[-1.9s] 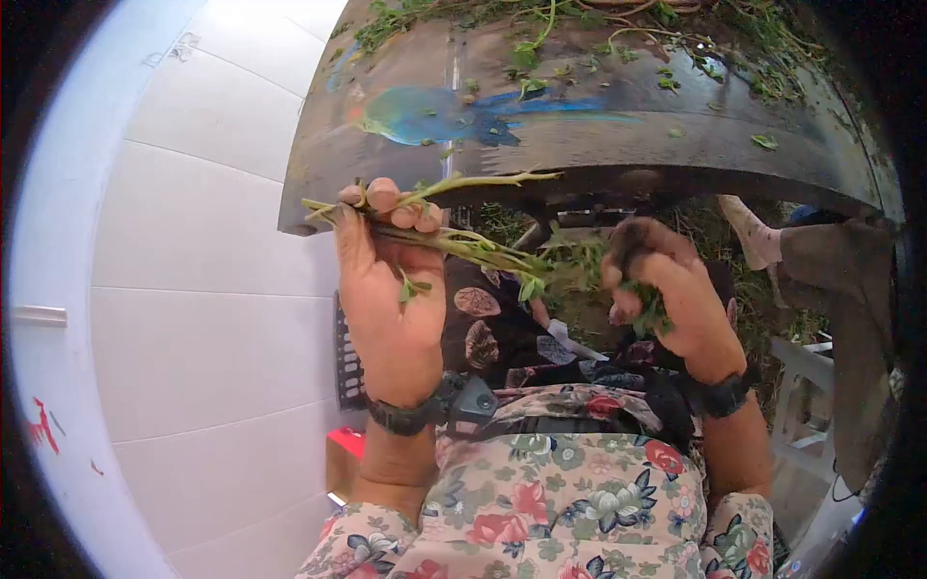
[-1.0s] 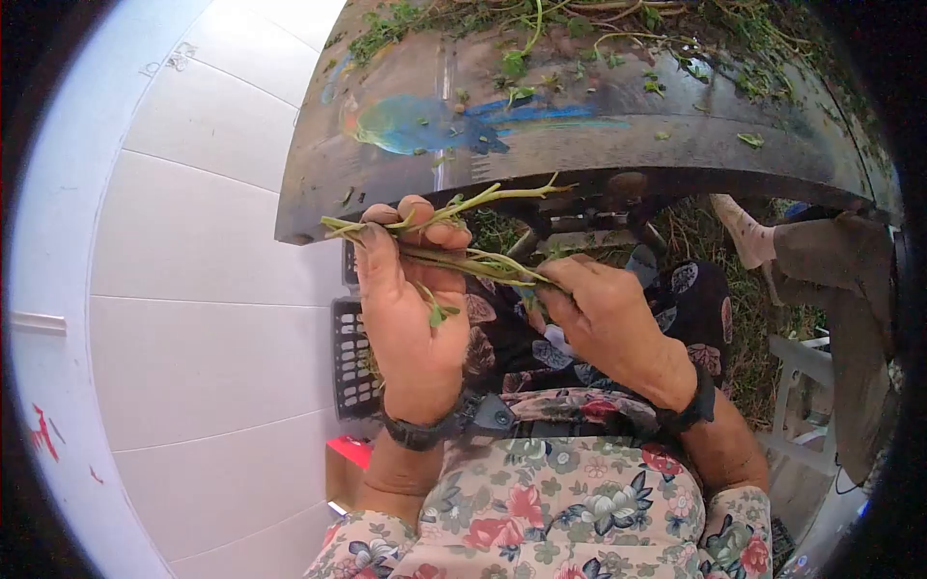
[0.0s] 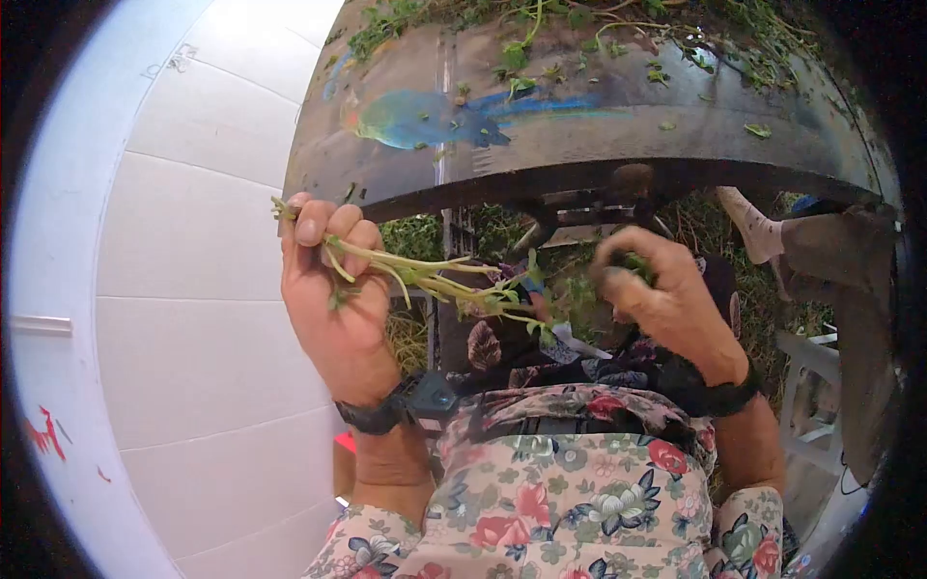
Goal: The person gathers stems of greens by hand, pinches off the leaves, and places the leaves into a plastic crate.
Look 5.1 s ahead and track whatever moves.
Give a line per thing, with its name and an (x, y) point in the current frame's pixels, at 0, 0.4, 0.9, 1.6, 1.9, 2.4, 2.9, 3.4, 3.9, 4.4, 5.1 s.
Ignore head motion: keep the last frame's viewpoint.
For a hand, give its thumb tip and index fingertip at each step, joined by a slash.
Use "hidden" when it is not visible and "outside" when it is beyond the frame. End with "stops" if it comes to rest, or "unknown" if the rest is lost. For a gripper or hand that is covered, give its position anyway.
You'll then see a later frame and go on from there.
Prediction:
bunch of green stems: (413, 271) (417, 267) (413, 285) (414, 283) (399, 284) (405, 270) (400, 274) (385, 272) (400, 264) (432, 281) (360, 280)
handful of green leaves: (629, 266) (538, 299) (551, 300) (566, 301) (636, 274) (565, 315) (574, 305) (572, 321) (569, 338) (593, 332) (649, 281)
left hand: (282, 211)/(296, 208) (306, 210)/(322, 207) (304, 217)/(323, 210) (298, 210)/(313, 200) (279, 216)/(294, 212) (284, 214)/(301, 211) (277, 221)/(293, 216) (267, 227)/(281, 225) (275, 224)/(278, 223) (303, 219)/(318, 210) (207, 241)/(207, 238)
right hand: (606, 283)/(598, 266) (519, 310)/(514, 285) (579, 266)/(563, 257) (550, 302)/(544, 285) (620, 254)/(610, 240) (544, 327)/(538, 305) (550, 309)/(546, 291) (586, 307)/(571, 302) (534, 295)/(520, 275) (579, 309)/(563, 306) (611, 287)/(607, 264)

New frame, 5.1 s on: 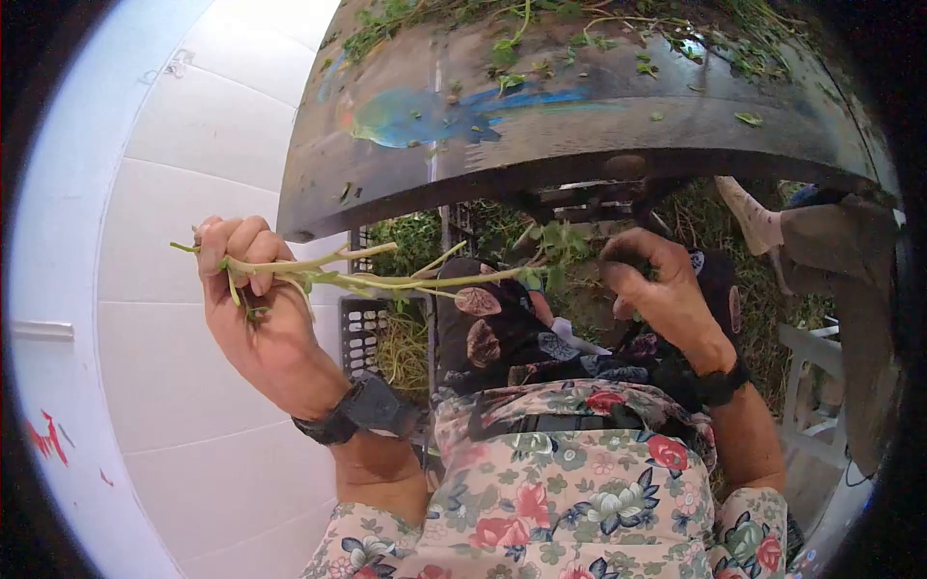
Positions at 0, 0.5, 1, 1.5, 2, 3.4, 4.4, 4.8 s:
bunch of green stems: (355, 275) (356, 286) (338, 305) (345, 306) (348, 300) (350, 295) (357, 291) (303, 299)
handful of green leaves: (646, 272) (559, 297) (614, 280) (554, 291) (579, 287) (563, 291) (577, 296) (642, 265)
left hand: (204, 238)/(204, 236) (202, 235)/(207, 238) (185, 246)/(186, 259) (179, 231)/(183, 267) (198, 232)/(198, 244) unknown
right hand: (607, 279)/(603, 256) (520, 302)/(526, 276) (595, 249)/(582, 237) (552, 284)/(537, 263) (579, 259)/(569, 248) (554, 290)/(546, 268) (565, 303)/(560, 284) (634, 249)/(632, 232)

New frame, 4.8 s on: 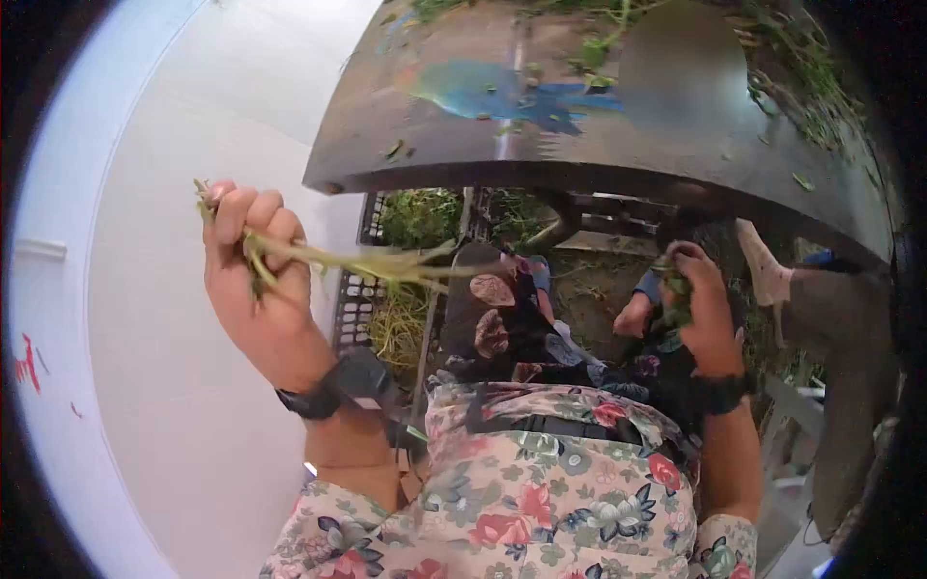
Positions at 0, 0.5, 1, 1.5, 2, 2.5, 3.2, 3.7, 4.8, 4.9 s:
bunch of green stems: (333, 261) (284, 299) hidden hidden hidden hidden hidden hidden hidden hidden
handful of green leaves: (675, 294) (672, 304) (604, 302) (510, 290) hidden hidden hidden hidden hidden hidden
left hand: (218, 202)/(220, 205) (255, 275)/(267, 275) (433, 250)/(448, 240) (515, 274)/(520, 236) (362, 239)/(377, 235) (401, 210)/(435, 216) (535, 83)/(544, 80) (540, 91)/(550, 85) (540, 96)/(551, 91) (537, 98)/(550, 92)
right hand: (670, 277)/(672, 260) (670, 270)/(662, 264) (596, 268)/(594, 251) (514, 300)/(501, 236) (549, 308)/(546, 268) (624, 309)/(603, 255) outside (725, 31)/outside unknown

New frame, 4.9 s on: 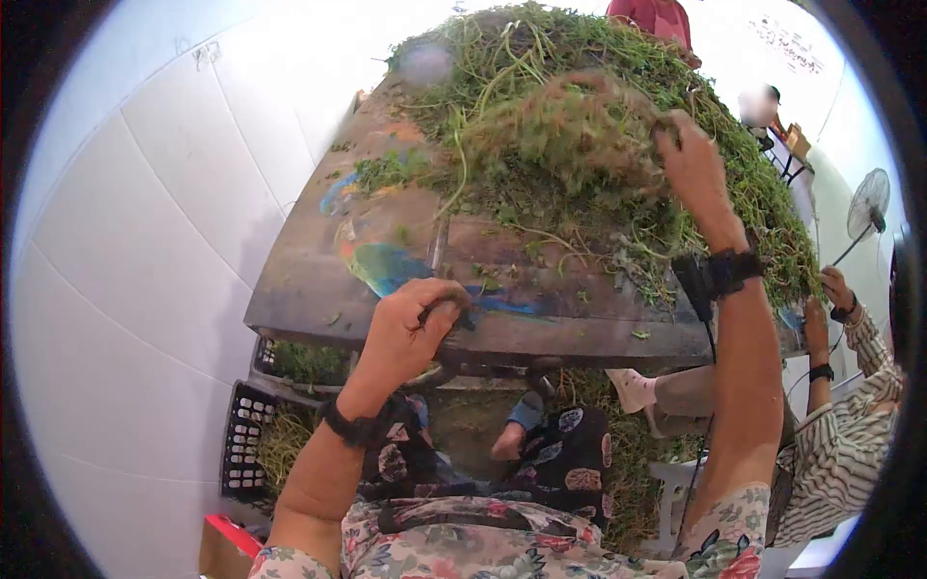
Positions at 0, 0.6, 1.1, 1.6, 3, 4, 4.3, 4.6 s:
branching leafy plant with root: (568, 133) (530, 226) (562, 210) (552, 232) (542, 220) (523, 248) (532, 257) (530, 252)
left hand: (449, 305)/(457, 298) (455, 305)/(459, 299) (458, 306)/(460, 300) (460, 306)/(463, 300) (481, 307)/(482, 297) (510, 308)/(513, 270) (509, 313)/(509, 290) (515, 314)/(520, 287)
right hand: (659, 139)/(664, 126) (636, 243)/(626, 217) (669, 162)/(671, 157) (705, 178)/(700, 182) (635, 171)/(625, 163) (665, 220)/(662, 192) (589, 336)/(576, 316) (562, 317)/(554, 305)

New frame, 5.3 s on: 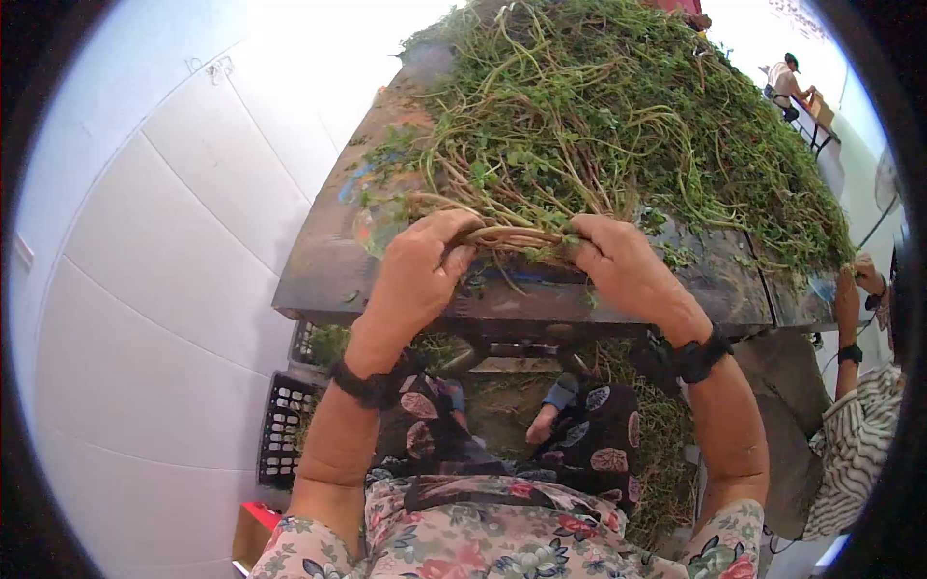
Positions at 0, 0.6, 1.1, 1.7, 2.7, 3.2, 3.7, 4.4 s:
branching leafy plant with root: (519, 232) (499, 226) (504, 213) (516, 206) (531, 211) (535, 175) (537, 213) (559, 218)
bunch of reddish leafy stems: hidden hidden (423, 286) (451, 214) (472, 227) (482, 245) (481, 224) (492, 235)
left hand: (464, 246)/(467, 219) (446, 227)/(438, 198) (524, 270)/(516, 262) (469, 234)/(460, 226) (481, 242)/(478, 231) (486, 250)/(483, 244) (490, 234)/(497, 210) (492, 243)/(495, 230)
right hand: (580, 248)/(576, 238) (581, 252)/(577, 238) (573, 233)/(578, 228) (576, 225)/(570, 212) (588, 232)/(591, 209) (621, 191)/(614, 190) (604, 230)/(594, 212) (647, 188)/(637, 182)

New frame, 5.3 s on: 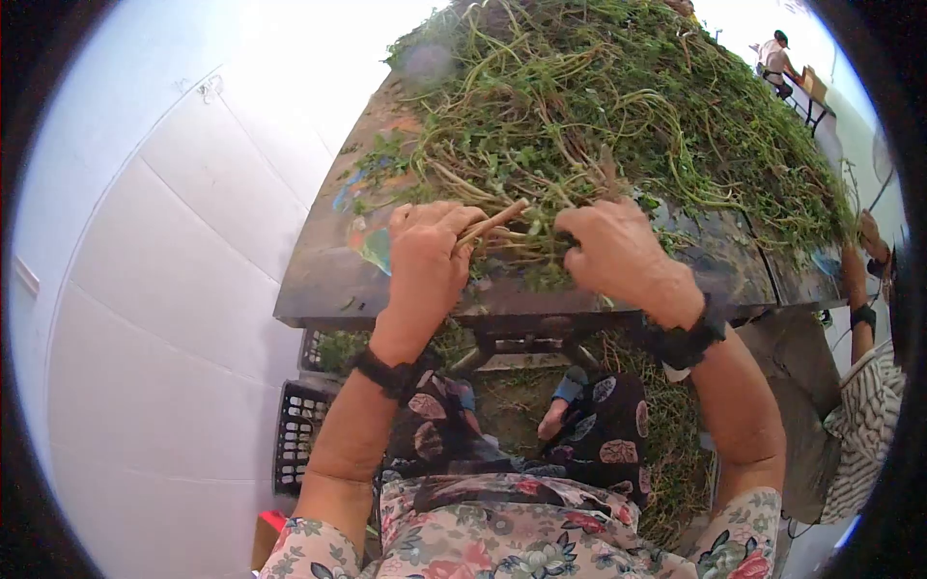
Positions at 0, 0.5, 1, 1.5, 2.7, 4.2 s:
branching leafy plant with root: (536, 224) (547, 214) (553, 217) (532, 219) (541, 181) (574, 173)
bunch of reddish leafy stems: (481, 229) (543, 265) (541, 260) (464, 220) (530, 251) (441, 219)
left hand: (464, 232)/(476, 209) (528, 254)/(533, 233) (527, 260)/(533, 245) (454, 229)/(465, 203) (510, 263)/(516, 239) (440, 240)/(441, 213)
right hand: (582, 262)/(574, 240) (580, 248)/(572, 232) (590, 231)/(589, 224) (591, 216)/(588, 209) (566, 203)/(565, 202) (459, 243)/(456, 161)

